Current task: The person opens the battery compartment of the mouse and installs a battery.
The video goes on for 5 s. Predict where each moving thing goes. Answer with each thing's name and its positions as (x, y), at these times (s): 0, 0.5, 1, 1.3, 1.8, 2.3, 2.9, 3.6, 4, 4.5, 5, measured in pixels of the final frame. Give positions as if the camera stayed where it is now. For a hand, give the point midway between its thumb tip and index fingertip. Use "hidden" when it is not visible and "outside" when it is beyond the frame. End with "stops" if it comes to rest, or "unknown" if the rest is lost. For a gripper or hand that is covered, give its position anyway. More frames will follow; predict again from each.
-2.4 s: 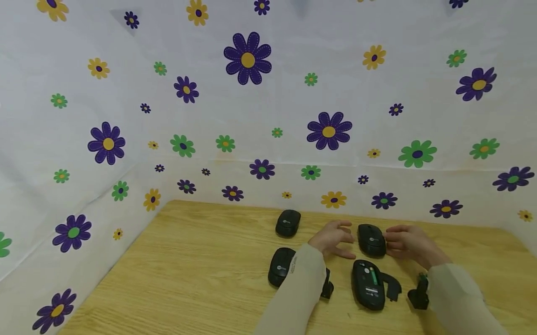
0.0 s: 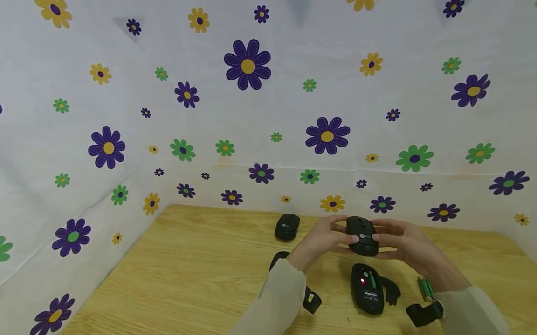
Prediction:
black wireless mouse: (362, 235) (357, 241) (354, 246) (352, 252) (351, 261) (351, 270) (347, 280) (347, 281) (348, 283) (348, 273) (348, 277)
left hand: (352, 225) (347, 231) (343, 235) (340, 240) (339, 250) (338, 257) (335, 267) (336, 268) (334, 273) (338, 273) (338, 267)
right hand: (370, 227) (365, 233) (363, 238) (359, 242) (361, 251) (361, 259) (358, 268) (353, 268) (356, 269) (353, 275) (352, 265)

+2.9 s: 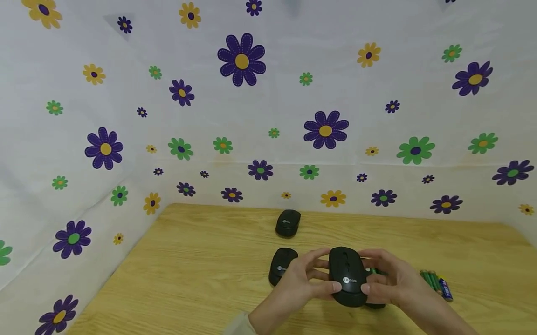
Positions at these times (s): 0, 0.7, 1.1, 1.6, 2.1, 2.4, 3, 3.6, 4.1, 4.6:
black wireless mouse: (347, 276) (347, 277) (348, 279) (348, 269) (348, 273) (347, 284) (349, 289) (349, 289) (348, 287) (345, 283)
black curved battery cover: hidden hidden hidden hidden (356, 256) (355, 263) (356, 268) (357, 267) (356, 263) (352, 256)
left hand: (335, 263) (336, 264) (334, 269) (338, 269) (338, 263) (340, 268) (342, 271) (342, 272) (341, 272) (338, 268)
right hand: (358, 263) (354, 264) (356, 264) (353, 270) (352, 260) (348, 259) (346, 265) (349, 266) (348, 263) (346, 257)

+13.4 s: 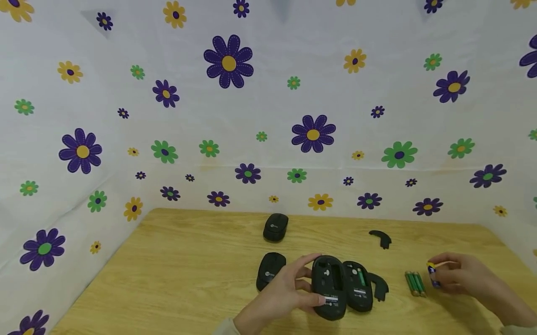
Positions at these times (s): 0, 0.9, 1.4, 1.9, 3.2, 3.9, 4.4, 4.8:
black wireless mouse: (329, 288) (330, 286) (334, 287) (337, 286) (339, 288) (339, 287) (340, 285) (340, 283)
blue and yellow battery: (433, 274) (414, 264) (402, 260) (386, 258) (361, 260) (351, 267) (348, 274) (348, 271)
right hand: (426, 267) (408, 255) (397, 250) (381, 249) (359, 250) (351, 253) (348, 256) (351, 249)

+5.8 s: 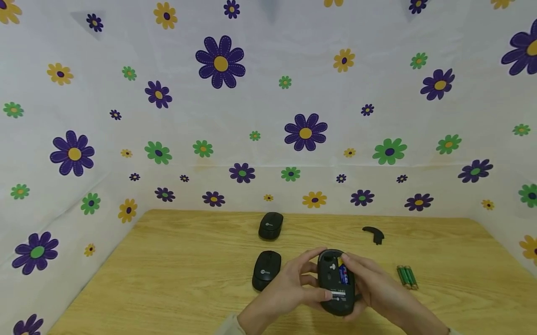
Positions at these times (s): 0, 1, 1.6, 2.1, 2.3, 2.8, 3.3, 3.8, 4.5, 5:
black wireless mouse: (336, 282) (335, 285) (334, 286) (334, 288) (334, 286) (334, 287) (336, 281) (340, 251) (344, 232) (342, 225)
blue and yellow battery: (343, 272) (342, 275) (341, 276) (342, 278) (341, 276) (340, 277) (342, 269) (345, 241) (349, 225) (347, 218)
left hand: (329, 266) (327, 269) (328, 270) (328, 271) (327, 271) (327, 271) (329, 264) (332, 241) (334, 228) (333, 225)
right hand: (331, 256) (328, 256) (328, 260) (327, 260) (329, 264) (329, 264) (335, 258) (345, 237) (353, 223) (353, 220)

